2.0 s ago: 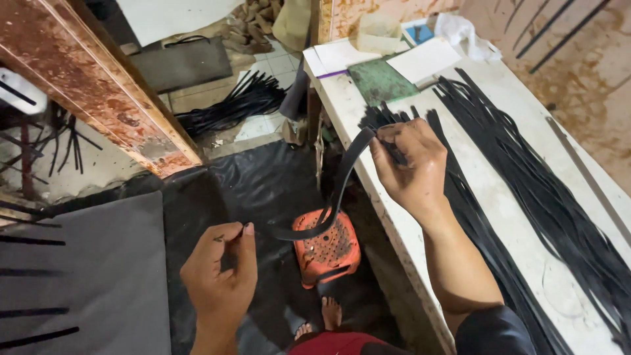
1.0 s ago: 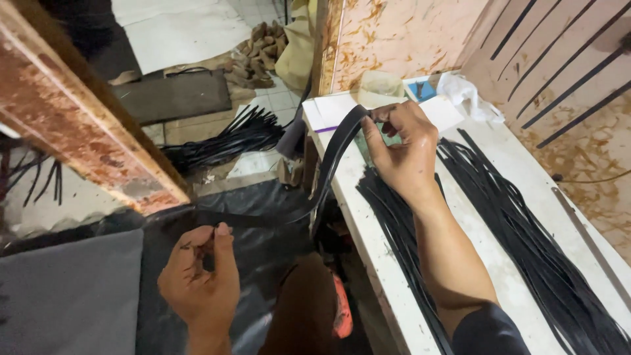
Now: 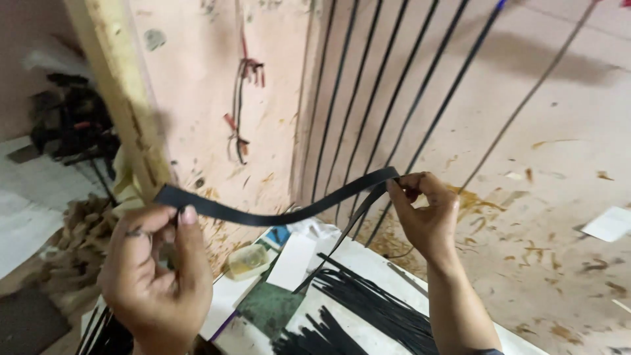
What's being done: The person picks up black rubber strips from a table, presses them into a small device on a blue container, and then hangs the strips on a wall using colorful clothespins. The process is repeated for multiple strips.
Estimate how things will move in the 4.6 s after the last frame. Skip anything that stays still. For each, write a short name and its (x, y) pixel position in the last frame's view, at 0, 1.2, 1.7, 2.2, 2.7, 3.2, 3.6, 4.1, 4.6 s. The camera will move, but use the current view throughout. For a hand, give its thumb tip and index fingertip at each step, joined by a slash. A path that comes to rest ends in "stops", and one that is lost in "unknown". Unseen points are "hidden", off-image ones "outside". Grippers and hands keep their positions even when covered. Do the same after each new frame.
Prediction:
black rubber strip: (375, 177) (490, 131) (481, 129) (473, 124) (475, 124) (481, 124) (478, 122) (475, 121) (467, 125)
green clothespin: hidden outside outside outside outside (564, 9) (552, 9) (542, 13) (536, 11)
left hand: (183, 214)/(176, 219) (511, 38)/(510, 41) (512, 42)/(510, 44) (505, 46)/(503, 48) (508, 48)/(508, 50) (519, 46)/(520, 46) (517, 38)/(517, 44) (519, 34)/(521, 40) (500, 54)/(506, 37)
right hand: (392, 183)/(400, 194) (465, 202)/(472, 206) outside outside outside (564, 11)/(571, 3) outside outside/(567, 2) outside/(552, 3)

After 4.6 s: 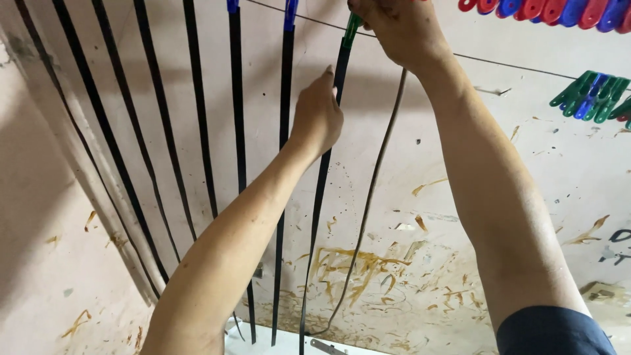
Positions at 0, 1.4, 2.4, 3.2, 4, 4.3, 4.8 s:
black rubber strip: (317, 202) (303, 327) stops
left hand: (328, 92)/(329, 65) (308, 288)/(316, 249) outside outside outside outside outside
right hand: outside/(362, 13) (371, 247)/(366, 246) outside outside outside outside outside

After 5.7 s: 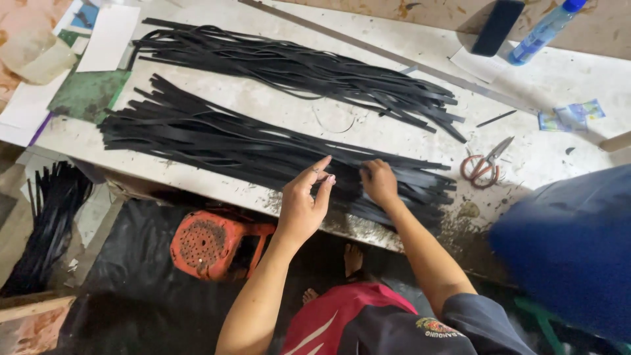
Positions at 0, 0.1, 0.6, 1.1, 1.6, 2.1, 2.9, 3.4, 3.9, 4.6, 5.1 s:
black rubber strip: hidden hidden (368, 157) (415, 121) (478, 113) (516, 149) outside (608, 107) (496, 146) (497, 147) (509, 165)
left hand: (331, 178)/(330, 156) (344, 166)/(345, 144) (380, 132)/(380, 112) (419, 114)/(430, 92) (469, 104)/(484, 98) (507, 132)/(513, 140) outside outside (459, 119)/(456, 128) (494, 143)/(501, 140) (485, 143)/(493, 144)
right hand: (362, 171)/(364, 165) (362, 170)/(364, 164) (369, 166)/(367, 165) (405, 134)/(403, 132) (481, 141)/(495, 117) (529, 162)/(527, 177) outside (564, 157)/(552, 164) (554, 161)/(545, 172) (508, 158)/(501, 162) (544, 190)/(532, 198)

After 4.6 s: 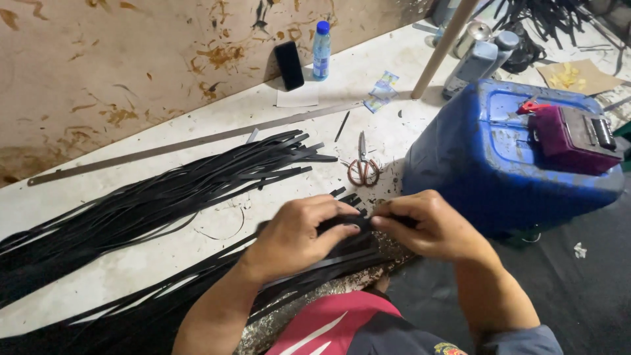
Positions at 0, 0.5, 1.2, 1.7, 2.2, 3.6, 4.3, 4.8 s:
black rubber strip: (361, 222) (380, 230) (426, 230) (489, 193) (582, 139) (490, 117) (477, 118) (459, 121)
left hand: (356, 227)/(359, 217) (351, 230)/(357, 224) (425, 239)/(430, 230) (452, 185)/(453, 180) (565, 142)/(577, 134) (568, 122)/(574, 123) (577, 131)/(581, 132) (582, 132)/(582, 136)
right hand: (375, 222)/(372, 227) (416, 230)/(415, 241) (434, 236)/(435, 234) (531, 209)/(530, 203) (608, 139)/(610, 142) (592, 128)/(595, 130) (610, 137)/(615, 139) (623, 140)/(626, 140)

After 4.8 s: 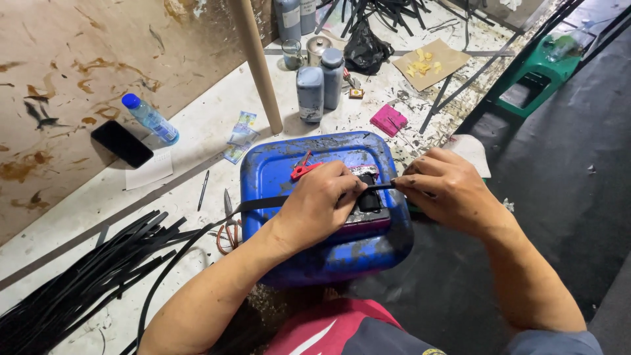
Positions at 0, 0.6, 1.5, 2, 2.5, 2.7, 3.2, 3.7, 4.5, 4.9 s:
black rubber strip: (212, 226) (226, 212) (244, 200) (254, 199) (262, 197) (268, 195) (277, 196) (367, 188) (376, 188) (378, 189)

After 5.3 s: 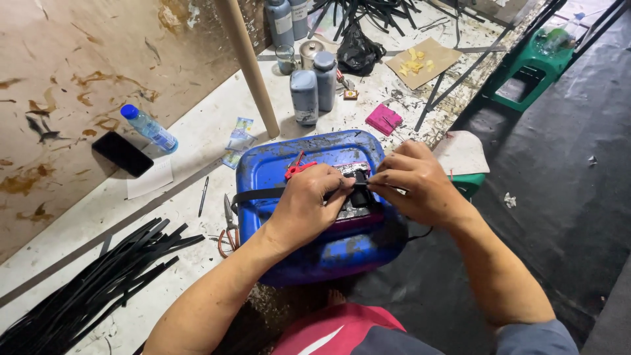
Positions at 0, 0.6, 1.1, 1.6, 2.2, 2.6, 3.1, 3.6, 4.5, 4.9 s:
black rubber strip: (363, 183) (376, 185) (375, 184) (372, 185) (361, 184) (362, 184) (360, 185) (361, 186) (372, 185) (370, 185)
right hand: (368, 184)/(373, 187) (394, 186)/(399, 187) (393, 186)/(397, 187) (385, 186)/(389, 186) (366, 184)/(371, 187) (367, 184)/(371, 187) (364, 184)/(369, 187) (367, 185)/(373, 187) (384, 184)/(392, 187) (382, 184)/(386, 188)

